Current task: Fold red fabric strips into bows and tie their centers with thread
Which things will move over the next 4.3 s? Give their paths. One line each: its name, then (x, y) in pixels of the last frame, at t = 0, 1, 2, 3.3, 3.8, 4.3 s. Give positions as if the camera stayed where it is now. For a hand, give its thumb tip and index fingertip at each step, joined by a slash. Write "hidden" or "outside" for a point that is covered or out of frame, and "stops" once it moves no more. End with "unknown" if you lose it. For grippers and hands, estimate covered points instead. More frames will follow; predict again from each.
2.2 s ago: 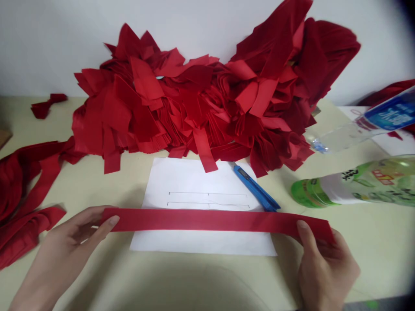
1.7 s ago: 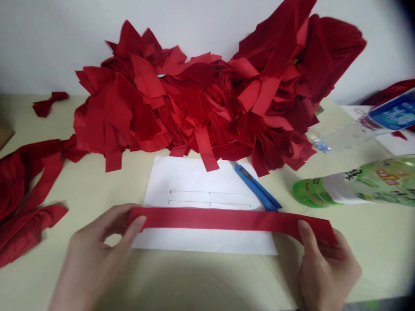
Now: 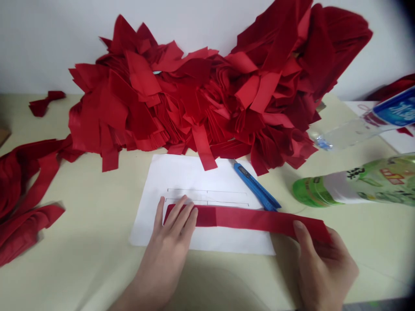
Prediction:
red fabric strip: (233, 218) (233, 218) (233, 217) (223, 216) (207, 213) (207, 213)
left hand: (186, 230)/(199, 212) (202, 240)/(200, 220) (206, 246)/(206, 223) (204, 244)/(204, 221) (206, 246)/(204, 221) (207, 246)/(208, 222)
right hand: (294, 220)/(300, 221) (296, 222)/(302, 222) (296, 221)/(302, 222) (273, 234)/(283, 233) (221, 229)/(216, 222) (222, 232)/(214, 223)

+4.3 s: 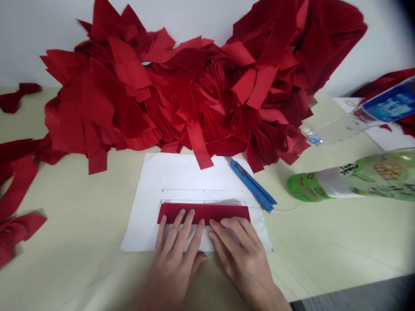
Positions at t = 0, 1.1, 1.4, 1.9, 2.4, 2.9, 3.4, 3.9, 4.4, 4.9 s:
right hand: (220, 233)/(212, 223) (256, 206)/(246, 202) (266, 193)/(265, 191) (251, 229)/(245, 223) (249, 225)/(243, 219) stops

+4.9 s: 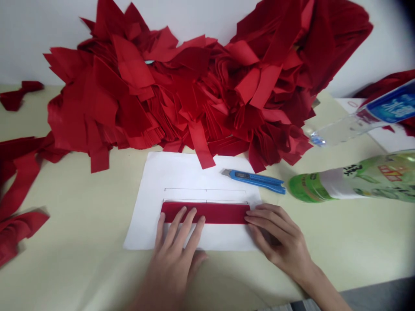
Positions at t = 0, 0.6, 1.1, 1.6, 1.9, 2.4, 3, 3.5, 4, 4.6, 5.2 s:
left hand: (203, 245)/(205, 219) (195, 230)/(204, 217) (203, 200)/(207, 207) (202, 202)/(203, 209) (203, 201)/(204, 211) (202, 202)/(206, 210) (201, 202)/(206, 210) (200, 204)/(205, 213) (207, 237)/(217, 234) (198, 213)/(203, 222) (196, 206)/(203, 215)
right hand: (253, 225)/(246, 220) (216, 224)/(209, 220) (216, 226)/(212, 224) (215, 205)/(209, 206) (213, 203)/(212, 210) (214, 205)/(212, 209) (214, 205)/(212, 211) (214, 204)/(211, 211) (222, 230)/(217, 232) (216, 214)/(210, 219) (214, 205)/(209, 211)

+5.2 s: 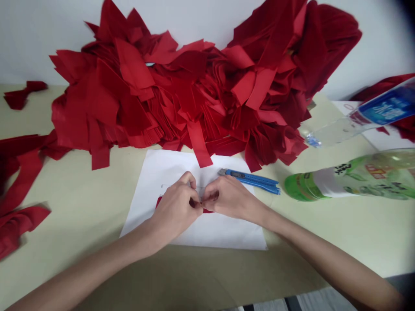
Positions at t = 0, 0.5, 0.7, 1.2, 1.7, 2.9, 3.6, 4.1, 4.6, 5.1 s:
left hand: (193, 202)/(199, 211) (196, 200)/(195, 207) (198, 198)/(195, 205) (198, 201)/(198, 213) (202, 200)/(203, 211) (200, 211)/(201, 216) (200, 210)/(202, 214) (199, 209)/(201, 212) (203, 201)/(198, 213) (201, 209)/(205, 208)
right hand: (211, 202)/(206, 208) (213, 205)/(208, 209) (214, 205)/(206, 209) (212, 205)/(208, 209) (212, 206)/(211, 209) (209, 213)/(211, 215) (211, 212)/(208, 210) (211, 211)/(207, 210) (207, 205)/(209, 206) (208, 207)/(209, 203)

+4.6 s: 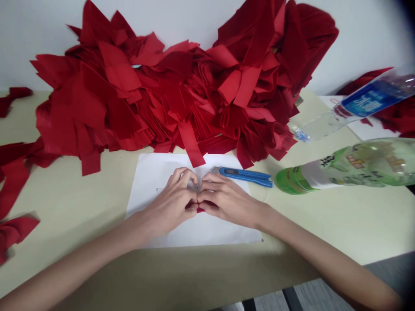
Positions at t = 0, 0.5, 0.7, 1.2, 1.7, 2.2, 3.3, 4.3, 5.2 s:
red fabric strip: (198, 209) (198, 207) (198, 207) (198, 208) (198, 207) (197, 202) (202, 199) (183, 197) (191, 201)
thin thread: (263, 199) (263, 199) (263, 199) (263, 199) (263, 199) (263, 199) hidden (216, 201) (218, 204)
left hand: (196, 200)/(191, 212) (194, 208)/(199, 207) (194, 209)/(197, 210) (191, 210)/(196, 212) (193, 204)/(196, 210) (194, 203)/(197, 203) (196, 201)/(201, 210) (184, 193)/(187, 188) (190, 201)/(197, 203)
right hand: (201, 204)/(203, 205) (202, 205)/(203, 201) (203, 209)/(202, 206) (205, 216)/(204, 213) (204, 207)/(203, 210) (201, 202)/(200, 203) (242, 175)/(236, 171) (219, 200)/(218, 208) (219, 204)/(223, 213)

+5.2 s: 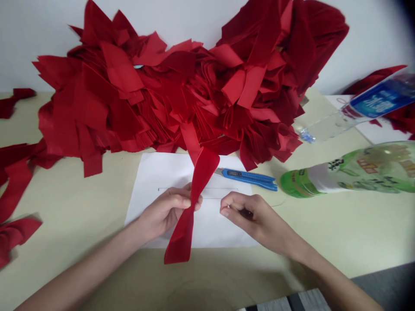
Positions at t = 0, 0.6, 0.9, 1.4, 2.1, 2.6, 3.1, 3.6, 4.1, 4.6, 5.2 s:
red fabric strip: (193, 205) (194, 211) (195, 212) (196, 220) (194, 214) (194, 203) (199, 206) (191, 198) (195, 201) stops
thin thread: (220, 208) (219, 210) (222, 218) (217, 215) (209, 212) (211, 202) (199, 213) (205, 197) (205, 203) (202, 204) (205, 200)
left hand: (192, 205)/(199, 207) (195, 215)/(202, 216) (195, 214)/(201, 212) (195, 227)/(207, 220) (192, 218)/(201, 216) (196, 200)/(201, 200) (200, 202)/(199, 212) (195, 190)/(199, 190) (198, 200)/(196, 202) (200, 202)/(200, 207) (198, 200)/(198, 206)
right hand: (222, 209)/(226, 217) (220, 209)/(223, 219) (222, 218)/(228, 228) (219, 217)/(223, 225) (205, 218)/(198, 208) (213, 196)/(214, 206) (198, 212)/(202, 215) (205, 196)/(211, 200) (205, 206)/(207, 203) (199, 203)/(202, 198) (206, 198)/(207, 204)

